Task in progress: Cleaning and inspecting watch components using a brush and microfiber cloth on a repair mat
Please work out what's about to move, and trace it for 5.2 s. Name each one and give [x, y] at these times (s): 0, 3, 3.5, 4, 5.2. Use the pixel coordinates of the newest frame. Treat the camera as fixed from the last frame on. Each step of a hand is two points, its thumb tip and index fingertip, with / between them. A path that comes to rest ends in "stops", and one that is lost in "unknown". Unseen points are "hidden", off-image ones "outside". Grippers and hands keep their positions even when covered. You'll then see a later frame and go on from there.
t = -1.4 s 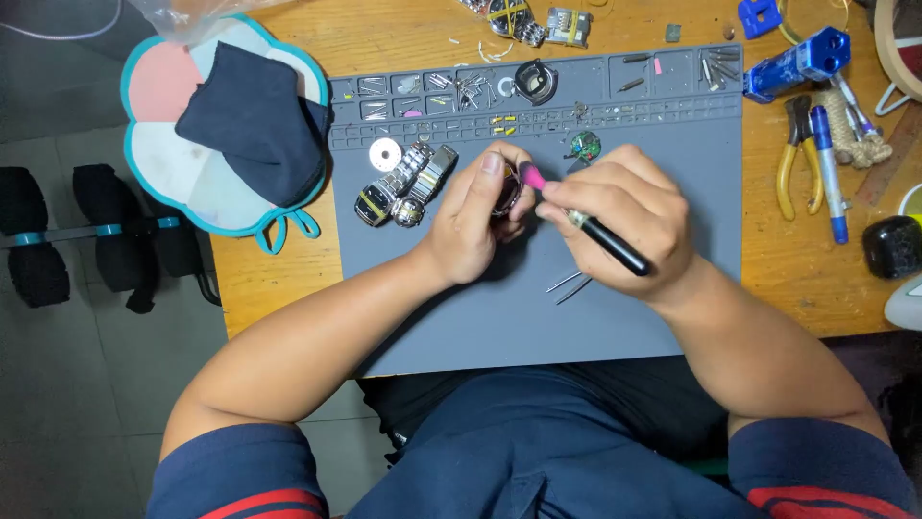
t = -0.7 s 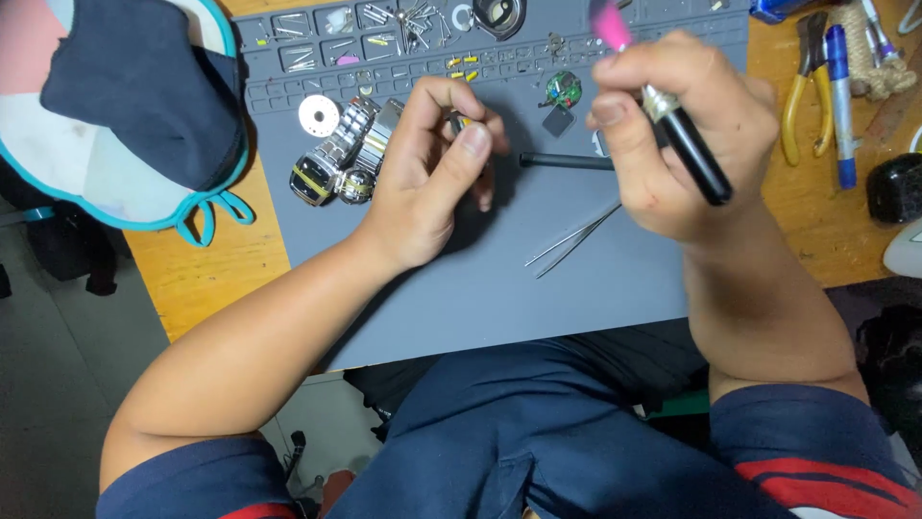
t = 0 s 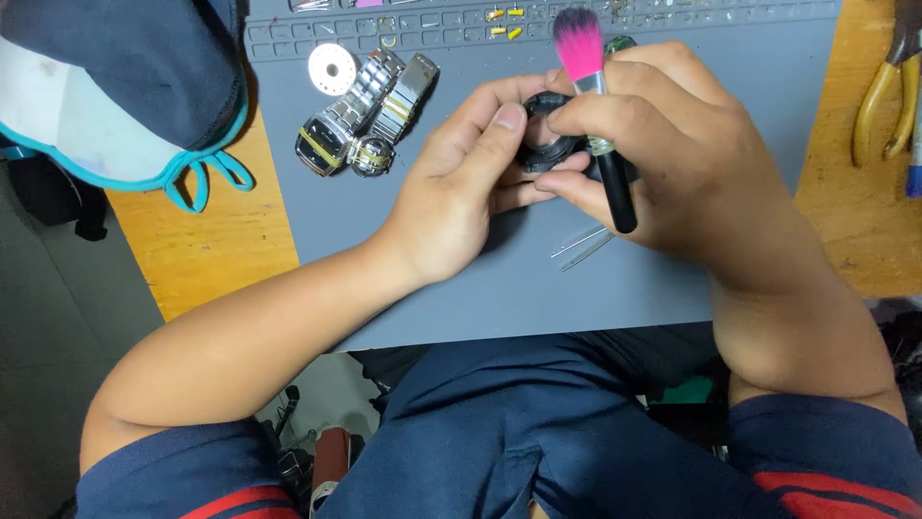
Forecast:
pink-bristled brush with black handle: [598, 130] [698, 93] [812, 23] hidden [668, 115]
black watch case: [549, 133] [526, 189] stops
thin black gasket ring: hidden hidden [504, 29] [512, 30] [546, 57]
left hand: [514, 111]/[556, 86] [551, 130]/[546, 129] [491, 48]/[517, 5] [502, 55]/[515, 12] [535, 84]/[548, 11]
right hand: [529, 169]/[560, 124] [575, 121]/[637, 78] [822, 53]/[745, 43] [759, 48]/[700, 50] [639, 106]/[631, 86]

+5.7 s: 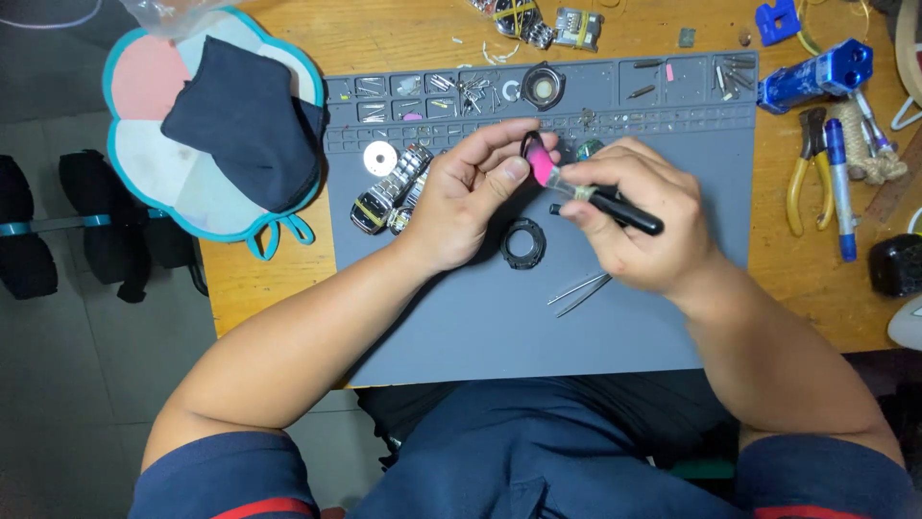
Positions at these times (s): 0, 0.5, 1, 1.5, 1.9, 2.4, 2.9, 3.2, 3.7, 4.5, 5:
pink-bristled brush with black handle: [594, 195] [592, 181] [618, 173] [617, 200] [593, 185] [604, 190] [619, 189] [611, 193] [633, 186] [626, 192] [605, 193]
thin black gasket ring: [532, 148] [530, 140] [534, 155] [527, 151] [529, 148] [532, 154] [532, 159] [535, 174] [538, 170] [543, 164] [538, 159]
left hand: [523, 160]/[534, 118] [520, 160]/[534, 119] [527, 175]/[535, 129] [523, 171]/[532, 122] [522, 170]/[535, 121] [524, 172]/[536, 128] [528, 176]/[542, 133] [525, 177]/[547, 142] [537, 191]/[543, 137] [535, 188]/[544, 136] [527, 179]/[539, 137]
right hand: [569, 192]/[572, 168] [572, 192]/[574, 164] [590, 180]/[594, 156] [600, 204]/[593, 178] [580, 188]/[577, 167] [575, 198]/[579, 175] [597, 197]/[586, 174] [586, 195]/[585, 170] [612, 189]/[600, 164] [617, 176]/[593, 175] [588, 196]/[582, 178]

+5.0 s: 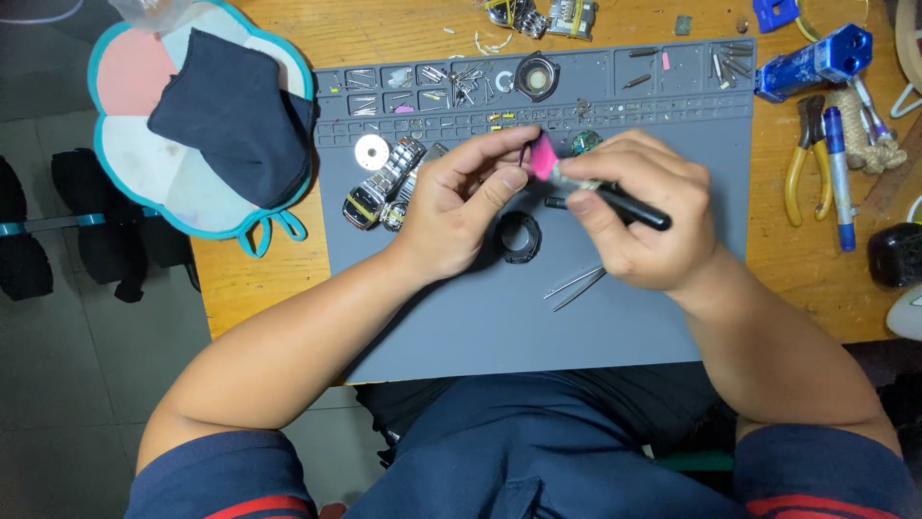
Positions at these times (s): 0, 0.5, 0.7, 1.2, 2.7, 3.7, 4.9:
pink-bristled brush with black handle: [596, 187] [627, 171] [616, 194] [611, 187] [596, 199] [624, 182] [614, 177]
left hand: [519, 175]/[531, 133] [524, 183]/[528, 129] [523, 181]/[529, 130] [521, 179]/[526, 129] [536, 195]/[525, 124] [519, 178]/[526, 132] [504, 163]/[532, 127]
right hand: [580, 191]/[574, 173] [609, 179]/[591, 157] [608, 185]/[581, 175] [597, 171]/[576, 169] [585, 200]/[577, 177] [603, 189]/[590, 167] [589, 183]/[584, 161]

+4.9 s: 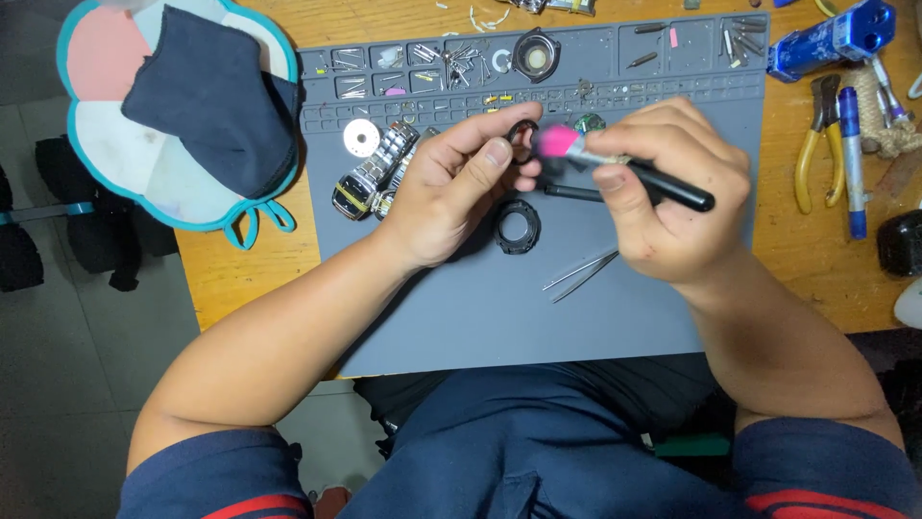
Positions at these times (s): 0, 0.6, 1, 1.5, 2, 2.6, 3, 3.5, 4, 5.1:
pink-bristled brush with black handle: [619, 164] [599, 191] [595, 170] [602, 191] [598, 193] [599, 208] [622, 173] [634, 203] [668, 243] [649, 213]
thin black gasket ring: [523, 141] [523, 133] [522, 132] [527, 137] [524, 137] [523, 139] [523, 144] [531, 152] [578, 226] [569, 193]
left hand: [501, 148]/[532, 109] [509, 149]/[533, 108] [511, 151]/[535, 111] [511, 153]/[534, 109] [505, 151]/[533, 111] [501, 147]/[533, 113] [503, 152]/[534, 114] [511, 165]/[525, 108] [545, 249]/[546, 177] outside
right hand: [593, 171]/[588, 146] [576, 194]/[568, 167] [570, 182]/[564, 162] [579, 192]/[571, 165] [572, 194]/[563, 180] [581, 206]/[566, 182] [596, 192]/[582, 164] [625, 208]/[593, 186] [609, 215]/[595, 200] [589, 180]/[584, 176]

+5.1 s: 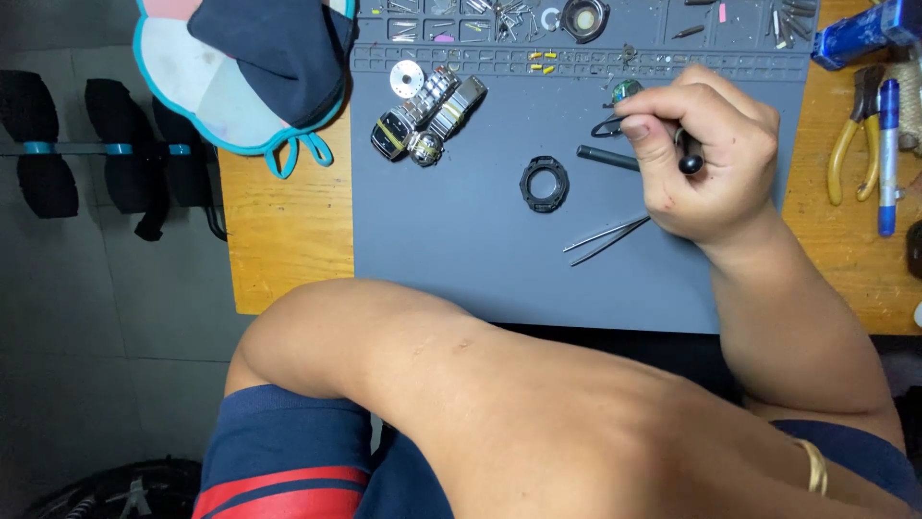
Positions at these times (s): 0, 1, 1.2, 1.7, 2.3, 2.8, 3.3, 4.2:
pink-bristled brush with black handle: [686, 150] [680, 165] [683, 164] [704, 158] [692, 112] [657, 120] stops
thin black gasket ring: [609, 128] [603, 138] [605, 140] [617, 132] [597, 107] [596, 79] [587, 78] [581, 77]
left hand: [698, 456]/[760, 489] [750, 400]/[767, 440] [721, 350]/[741, 411] [626, 260]/[691, 291] [579, 111]/[588, 112] [567, 103]/[596, 49] [565, 98]/[595, 54] [561, 84]/[564, 75]
right hand: [631, 113]/[625, 113] [629, 123]/[623, 120] [630, 128]/[623, 124] [650, 124]/[638, 120] [720, 105]/[665, 72] [626, 148]/[632, 101] [636, 134]/[629, 103] [635, 129]/[632, 100]

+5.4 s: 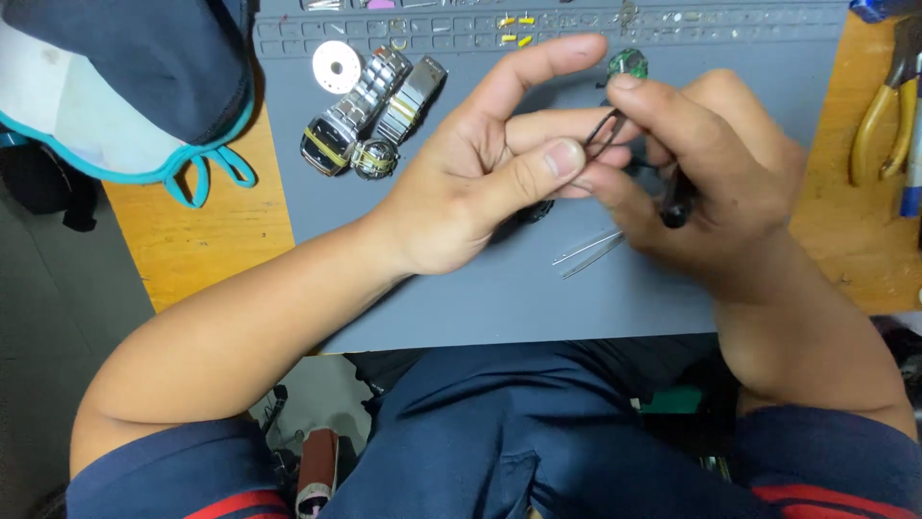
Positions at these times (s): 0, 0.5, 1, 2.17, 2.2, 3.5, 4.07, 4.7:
pink-bristled brush with black handle: [677, 195] [716, 173] [690, 170] [694, 152] [695, 152] [687, 157] [686, 156] [622, 205]
black watch case: [536, 211] [530, 192] [557, 128] [594, 133] [595, 133] [579, 133] [599, 152] [564, 161]
thin black gasket ring: [604, 134] [650, 109] [600, 147] hidden hidden hidden hidden hidden
left hand: [568, 155]/[591, 48] [540, 241]/[515, 148] [569, 185]/[562, 76] [575, 169]/[596, 75] [575, 170]/[596, 76] [566, 151]/[586, 76] [566, 174]/[602, 94] [533, 151]/[529, 74]
right hand: [584, 167]/[624, 89] [624, 140]/[664, 60] [591, 160]/[594, 120] [598, 139]/[636, 105] [598, 139]/[635, 104] [598, 138]/[634, 90] [599, 143]/[631, 74] [554, 199]/[564, 108]

